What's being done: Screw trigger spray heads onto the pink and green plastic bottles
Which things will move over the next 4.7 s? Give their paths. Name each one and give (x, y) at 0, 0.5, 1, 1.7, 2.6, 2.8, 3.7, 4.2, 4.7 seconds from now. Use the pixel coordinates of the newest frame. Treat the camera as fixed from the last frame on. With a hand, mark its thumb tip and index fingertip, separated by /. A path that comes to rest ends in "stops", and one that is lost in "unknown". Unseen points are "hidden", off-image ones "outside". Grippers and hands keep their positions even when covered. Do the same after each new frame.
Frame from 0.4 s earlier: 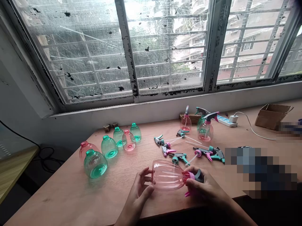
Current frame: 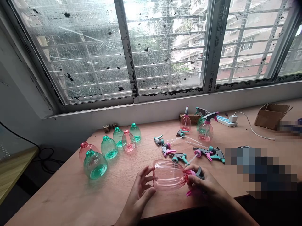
pink translucent plastic bottle: (169, 175) (170, 175) (168, 178) (169, 174) (168, 182) (169, 180) (168, 183) stops
left hand: (151, 186)/(149, 167) (152, 187)/(148, 164) (151, 185)/(153, 170) (154, 186)/(154, 167) (152, 185)/(153, 170) (156, 191)/(153, 169) (163, 203)/(154, 168) (155, 196)/(151, 168) (158, 196)/(151, 170)

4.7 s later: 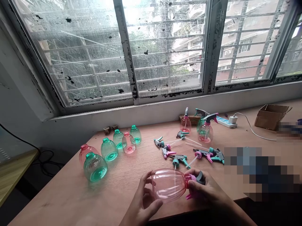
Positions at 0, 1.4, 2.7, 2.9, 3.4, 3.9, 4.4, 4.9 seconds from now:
left hand: (158, 199)/(152, 172) (160, 207)/(152, 171) (156, 197)/(152, 169) (159, 201)/(153, 169) (159, 198)/(151, 169) (156, 195)/(152, 169) (155, 192)/(152, 169) (156, 196)/(152, 170)
right hand: (188, 181)/(185, 179) (188, 179)/(186, 177) (185, 188)/(184, 183) stops

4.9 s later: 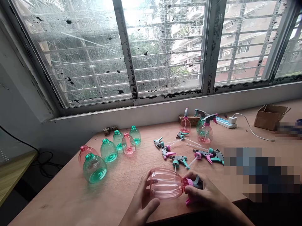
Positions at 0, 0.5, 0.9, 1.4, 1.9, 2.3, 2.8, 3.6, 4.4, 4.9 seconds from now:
left hand: (156, 198)/(152, 171) (158, 200)/(152, 170) (156, 196)/(152, 170) (155, 194)/(151, 170) (156, 198)/(149, 170) (157, 200)/(150, 171) (157, 199)/(152, 170) (158, 198)/(151, 170) (155, 196)/(150, 173) (153, 192)/(152, 171)

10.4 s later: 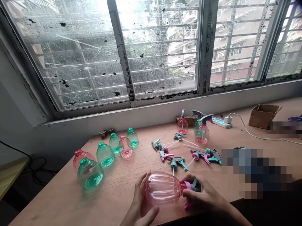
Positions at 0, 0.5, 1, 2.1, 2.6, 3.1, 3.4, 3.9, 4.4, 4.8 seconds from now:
pink translucent plastic bottle: (164, 188) (164, 189) (164, 188) (164, 189) (164, 190) (164, 189) (164, 188) (164, 189) (164, 194) (164, 191)
left hand: (154, 204)/(146, 174) (152, 204)/(147, 174) (156, 205)/(148, 173) (154, 205)/(149, 174) (155, 207)/(150, 178) (153, 206)/(146, 174) (152, 203)/(150, 176) (152, 203)/(148, 175) (150, 205)/(149, 176) (152, 212)/(147, 177)

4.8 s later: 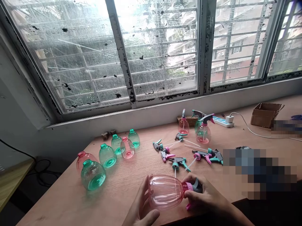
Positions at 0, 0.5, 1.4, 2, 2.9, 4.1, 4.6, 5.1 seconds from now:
left hand: (154, 212)/(149, 177) (156, 213)/(152, 181) (161, 219)/(151, 177) (156, 216)/(152, 177) (158, 216)/(150, 177) (156, 215)/(150, 178) (152, 212)/(150, 179) (154, 216)/(150, 178)

